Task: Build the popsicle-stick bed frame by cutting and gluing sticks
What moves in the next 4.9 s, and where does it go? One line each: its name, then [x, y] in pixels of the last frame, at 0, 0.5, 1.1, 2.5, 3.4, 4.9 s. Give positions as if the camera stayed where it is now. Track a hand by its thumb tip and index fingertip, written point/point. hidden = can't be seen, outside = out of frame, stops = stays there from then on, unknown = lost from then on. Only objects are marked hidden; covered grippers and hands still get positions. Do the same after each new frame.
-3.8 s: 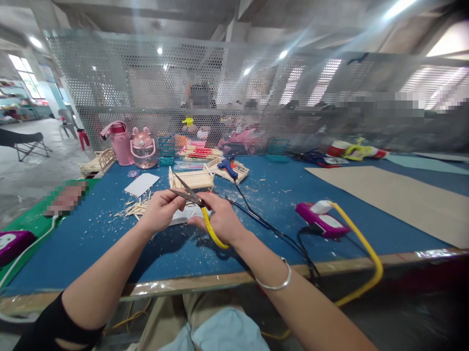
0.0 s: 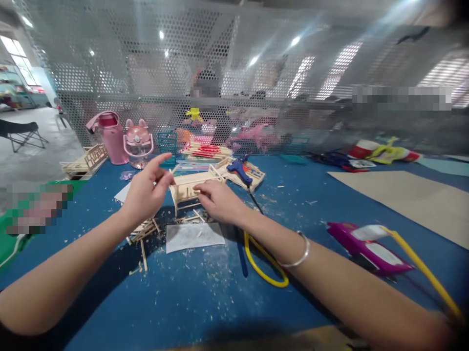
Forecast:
short thin wooden stick: [173, 171] [178, 170] [177, 174] [182, 175] [185, 189] [186, 191]
left hand: [171, 177]/[172, 155] [177, 176]/[178, 170] [175, 181]/[176, 174] [174, 184]/[179, 176] [172, 198]/[181, 169] [183, 192]/[182, 172]
right hand: [203, 194]/[192, 192] [205, 195]/[200, 196] [205, 208]/[185, 190] [206, 191]/[200, 182] [199, 191]/[194, 191] [189, 194]/[186, 195]

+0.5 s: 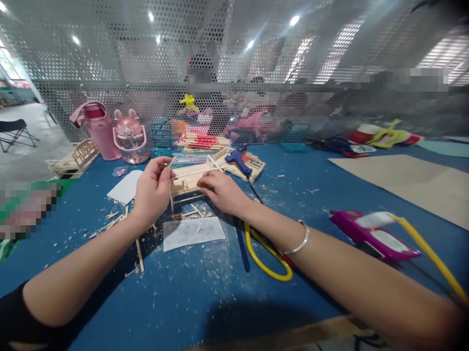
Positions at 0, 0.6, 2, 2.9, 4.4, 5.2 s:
short thin wooden stick: [171, 163] [170, 168] [175, 169] [180, 183] stops
left hand: [170, 170]/[172, 163] [168, 175]/[169, 168] [167, 178]/[172, 169] [167, 194]/[175, 162] [178, 187]/[176, 165] [178, 187]/[182, 183]
right hand: [202, 188]/[197, 190] [202, 202]/[181, 184] [203, 185]/[196, 175] [195, 185]/[189, 186] [185, 188]/[182, 190] [185, 190]/[182, 191]

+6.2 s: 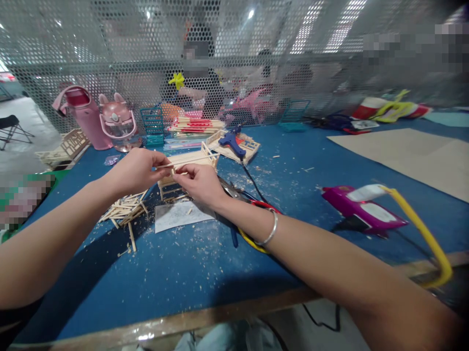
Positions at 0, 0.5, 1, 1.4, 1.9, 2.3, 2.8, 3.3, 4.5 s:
short thin wooden stick: [173, 171] [173, 171] [174, 171] [174, 172] [172, 173] [170, 171] [171, 172] [171, 172] [160, 180]
left hand: [169, 172]/[171, 172] [167, 171]/[169, 173] [169, 171]/[171, 172] [145, 163]/[148, 154] [161, 179]/[158, 165] [164, 173]/[165, 170] [164, 173]/[165, 170] [163, 173]/[165, 171] [156, 186]/[163, 186]
right hand: [174, 174]/[172, 177] [174, 172]/[171, 170] [179, 171]/[171, 168] [178, 171]/[171, 168] [178, 170]/[170, 168] [178, 170]/[171, 167] [179, 170]/[170, 167] [180, 170]/[172, 167] [183, 169]/[180, 159]

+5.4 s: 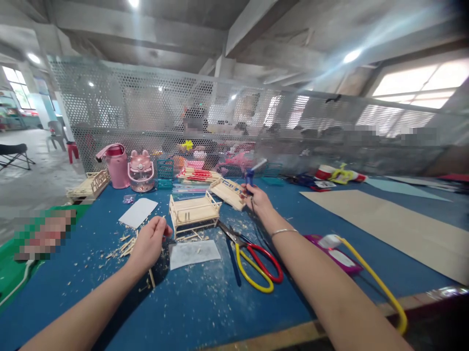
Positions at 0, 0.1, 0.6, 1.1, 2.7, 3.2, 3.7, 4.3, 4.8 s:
blue hot glue gun: [249, 182] [257, 185] [230, 205] [223, 218] hidden hidden hidden [238, 179] [238, 192]
left hand: [168, 218]/[170, 231] [168, 218]/[171, 227] [170, 220]/[172, 229] [169, 222]/[173, 230] [171, 224]/[174, 231] [171, 223]/[174, 230] [170, 223]/[173, 232] [168, 224]/[173, 222] [170, 222]/[173, 221]
right hand: [241, 185]/[243, 185] [248, 184]/[249, 185] [230, 218]/[223, 214] [225, 226]/[220, 234] unknown

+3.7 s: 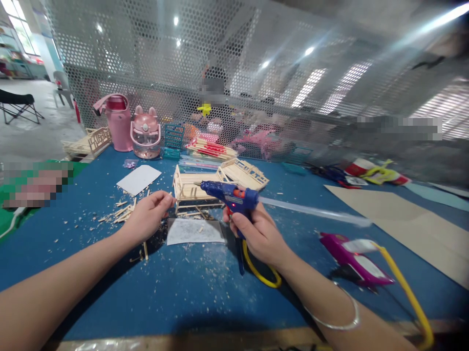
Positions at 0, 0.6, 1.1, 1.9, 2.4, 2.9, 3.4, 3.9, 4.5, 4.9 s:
blue hot glue gun: hidden [261, 156] [257, 173] [254, 171] [250, 172] [254, 175] stops
short thin wooden stick: [174, 200] [169, 195] [171, 192] [173, 194] [181, 203] [198, 208] [208, 186] [200, 188] [196, 189] [195, 191]
left hand: [173, 196]/[175, 205] [170, 196]/[176, 195] [173, 194]/[176, 194] [176, 196]/[177, 196] [181, 206]/[182, 207] [195, 212]/[199, 186] [186, 174]/[186, 153] [178, 181]/[186, 164] [189, 189]/[190, 164] [189, 188]/[190, 164]

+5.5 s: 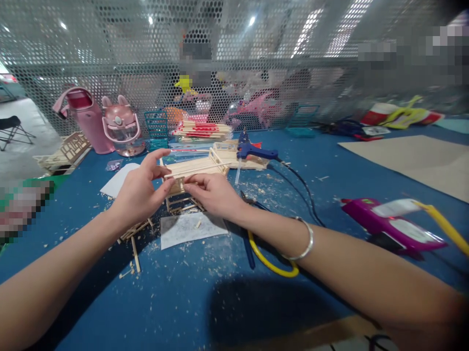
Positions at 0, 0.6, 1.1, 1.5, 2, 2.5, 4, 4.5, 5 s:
scissors with red and yellow handles: [258, 247] [258, 247] [258, 247] [258, 247] [258, 247] [258, 247] [256, 227] [270, 223] [271, 221]
left hand: [172, 183]/[170, 152] [172, 182]/[175, 152] [172, 181]/[175, 151] [172, 182]/[173, 151] [170, 183]/[168, 152] [167, 179]/[168, 149] [102, 193]/[113, 182] [88, 269]/[103, 246] outside
right hand: [184, 185]/[180, 190] [186, 184]/[186, 197] [191, 186]/[181, 175] [191, 184]/[180, 175] [191, 184]/[180, 175] [195, 183]/[184, 176] [259, 231]/[256, 209] [284, 238]/[279, 222] [284, 238]/[279, 222]

